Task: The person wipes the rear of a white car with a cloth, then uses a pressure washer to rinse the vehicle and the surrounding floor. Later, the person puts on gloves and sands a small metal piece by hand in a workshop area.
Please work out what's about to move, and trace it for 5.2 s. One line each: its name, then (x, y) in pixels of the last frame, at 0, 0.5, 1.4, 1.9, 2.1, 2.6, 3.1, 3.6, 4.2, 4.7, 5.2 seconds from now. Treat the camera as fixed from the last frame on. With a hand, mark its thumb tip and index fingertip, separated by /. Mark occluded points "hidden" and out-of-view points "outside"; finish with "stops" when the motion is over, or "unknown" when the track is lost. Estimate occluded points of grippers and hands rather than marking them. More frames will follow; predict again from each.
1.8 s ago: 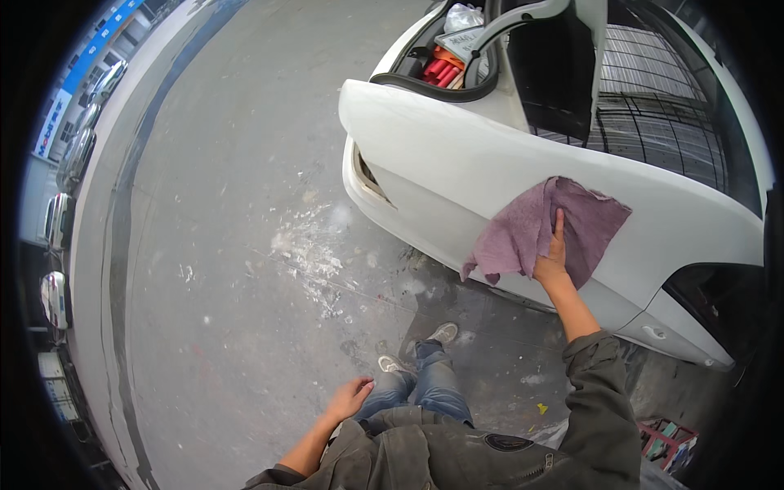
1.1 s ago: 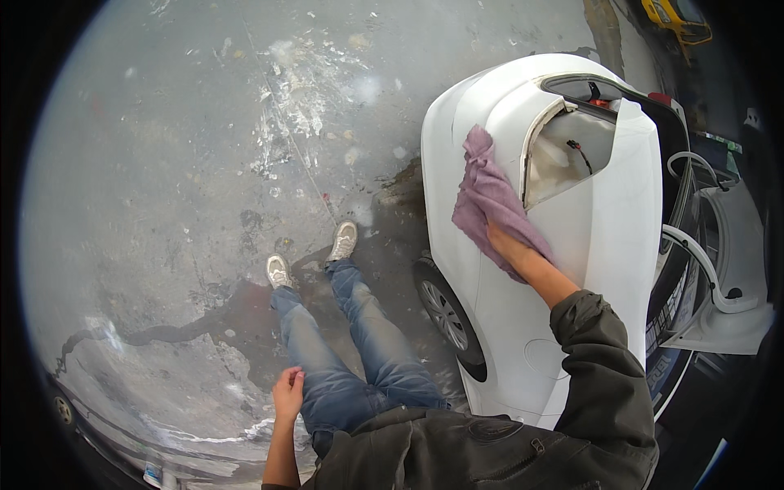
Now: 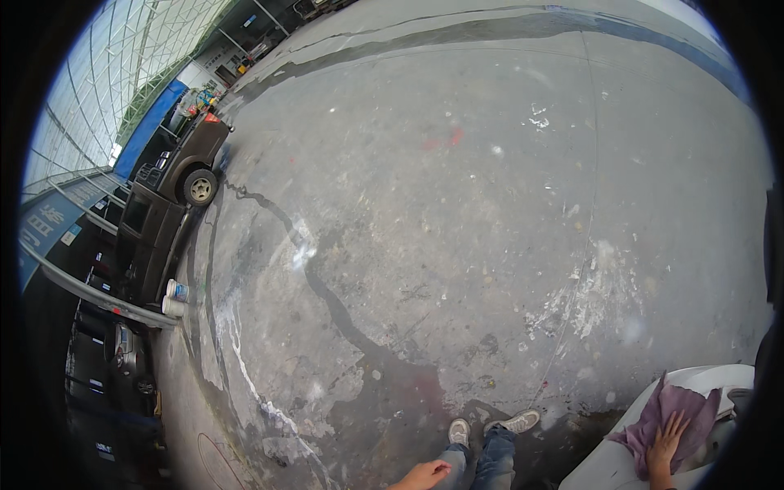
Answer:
purple cleaning cloth: (668, 423) (596, 481) (629, 419) (607, 435) (559, 489) (654, 388) (585, 472) (689, 375) (657, 397) (664, 393) (722, 404)
left hand: (449, 465)/(449, 460) (406, 467)/(407, 464) (427, 470)/(428, 470) (433, 465)/(432, 464) (416, 452)/(416, 452) (443, 438)/(442, 438) (465, 372)/(463, 375) (538, 376)/(534, 380) (557, 352)/(553, 357) (576, 354)/(572, 357) (559, 359)/(557, 362)
right hand: (648, 446)/(659, 424) (589, 489)/(595, 476) (623, 427)/(629, 417) (605, 440)/(610, 434) outside/(559, 484) (644, 401)/(652, 386) (566, 473)/(567, 471) (679, 387)/(678, 393) (653, 402)/(650, 396) (658, 411)/(655, 401) (715, 417)/(721, 403)

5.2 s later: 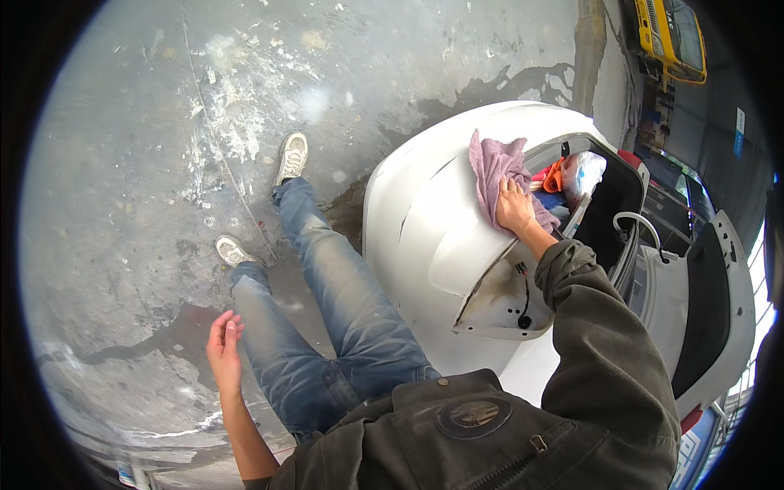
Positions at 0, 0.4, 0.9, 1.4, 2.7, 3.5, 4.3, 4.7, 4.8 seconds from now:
purple cleaning cloth: (505, 180) (398, 271) (393, 225) (488, 141) (454, 126) (512, 114) (545, 113) (550, 136) (554, 151)
left hand: (228, 323)/(231, 312) (197, 338)/(199, 325) (192, 334)/(192, 325) (232, 226)/(233, 223) outside outside (586, 39)/(579, 38) stops
right hand: (500, 200)/(503, 176) (416, 299)/(406, 284) (405, 263)/(394, 249) (460, 150)/(483, 138) (458, 124)/(453, 130) (516, 114)/(509, 117) (552, 118)/(544, 118) (554, 136)/(549, 142) (553, 144)/(548, 151)

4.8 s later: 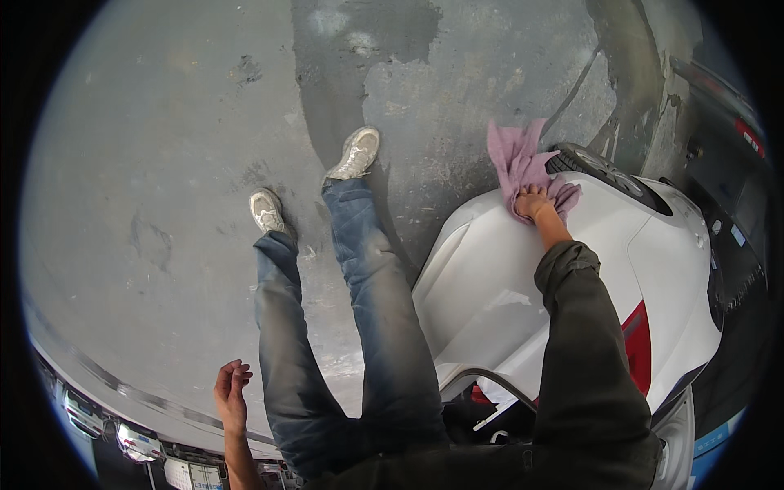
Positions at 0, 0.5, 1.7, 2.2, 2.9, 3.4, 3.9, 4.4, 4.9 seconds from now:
purple cleaning cloth: (528, 173) (434, 253) (397, 364) (313, 439) (316, 476) (349, 471) (391, 459) (437, 438) (440, 435)
left hand: (237, 369)/(241, 363) (271, 360)/(274, 353) (152, 382)/(155, 368) (336, 469)/(334, 455) outside outside/(353, 489) (395, 472)/(396, 471) (430, 444)/(430, 442) (435, 446)/(435, 444)
right hand: (508, 198)/(516, 188) (424, 258)/(430, 254) (375, 386)/(382, 381) outside/(312, 480) (326, 485)/(332, 474) (354, 481)/(356, 473) (401, 466)/(403, 462) (441, 451)/(444, 446) (441, 446)/(440, 442)

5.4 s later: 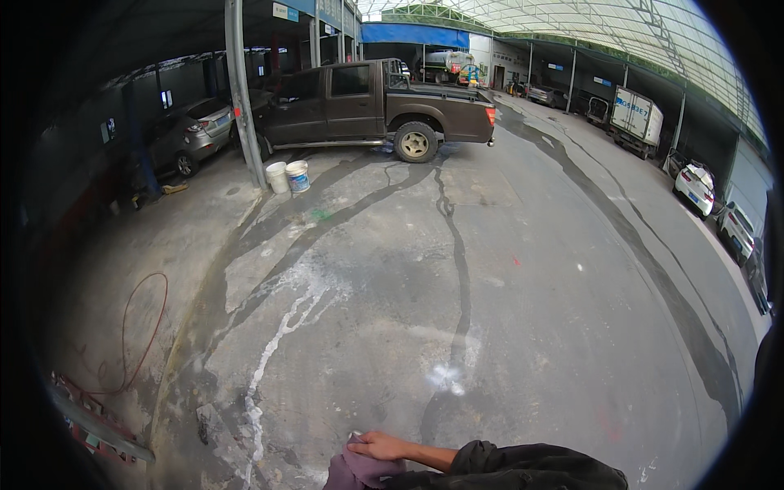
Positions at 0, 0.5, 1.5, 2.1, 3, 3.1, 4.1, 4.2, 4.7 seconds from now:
purple cleaning cloth: (363, 469) (345, 331) (329, 202) (320, 203) (287, 145) (287, 145) hidden hidden hidden
left hand: (390, 466)/(389, 451) (340, 320)/(343, 312) (241, 223)/(235, 219) (249, 241)/(240, 241) (261, 186)/(259, 190) (261, 167)/(265, 173) (186, 201)/(188, 204) (171, 220)/(172, 224) (141, 292)/(142, 297)
right hand: (348, 446)/(354, 450) (348, 294)/(345, 311) (330, 177)/(328, 185) (317, 185)/(322, 188) (258, 166)/(259, 169) (247, 171)/(248, 174) (192, 245)/(188, 245) (179, 253)/(175, 254) (114, 301)/(110, 301)

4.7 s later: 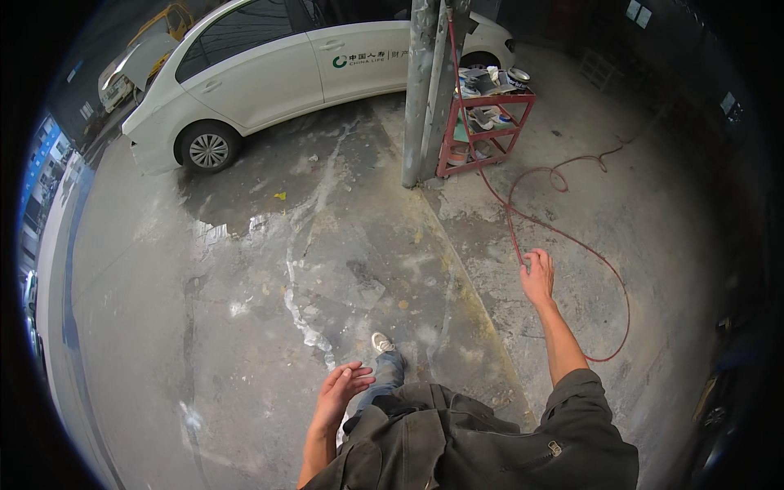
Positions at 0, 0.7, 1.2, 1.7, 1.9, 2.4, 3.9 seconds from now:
spray gun with red nozzle and hose: (450, 10) (450, 10) (462, 4) outside (368, 60) (214, 179) (142, 183)
left hand: (345, 368)/(358, 362) (304, 235)/(308, 235) (335, 168)/(336, 172) (334, 151)/(337, 156) (316, 151)/(318, 153) (205, 173)/(200, 172) (41, 208)/(47, 195)
right hand: (526, 270)/(529, 258) (463, 35)/(467, 33) (458, 10)/(467, 5) (440, 7)/outside (367, 71)/(370, 61) (224, 184)/(219, 186) (135, 187)/(141, 190)

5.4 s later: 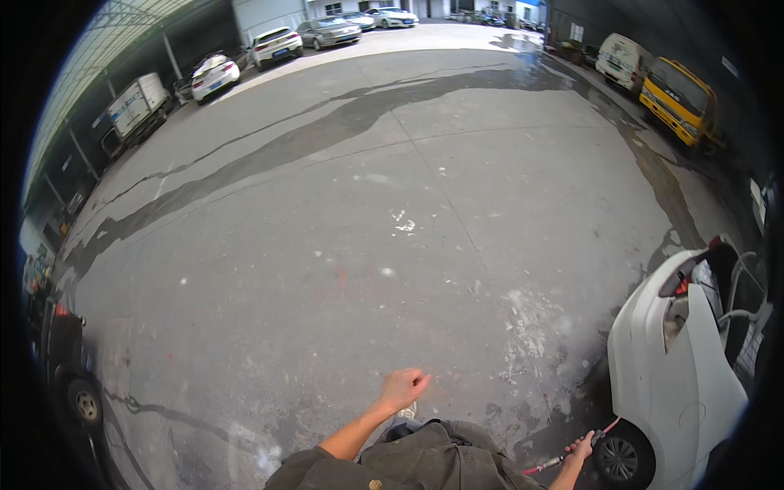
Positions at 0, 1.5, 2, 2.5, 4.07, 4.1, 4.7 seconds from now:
spray gun with red nozzle and hose: (594, 439) (584, 453) (596, 446) (588, 469) (570, 379) (572, 375) (604, 328)
left hand: (430, 380)/(418, 386) (382, 404)/(382, 398) (385, 406)/(386, 402) (386, 404)/(387, 400) (385, 316)/(385, 315) (387, 315)/(387, 314) (460, 247)/(459, 247)
right hand: (595, 431)/(582, 441) (580, 448)/(567, 459) (592, 441)/(582, 450) (585, 462)/(574, 469) (564, 373)/(555, 384) (566, 369)/(557, 379) (599, 322)/(591, 327)

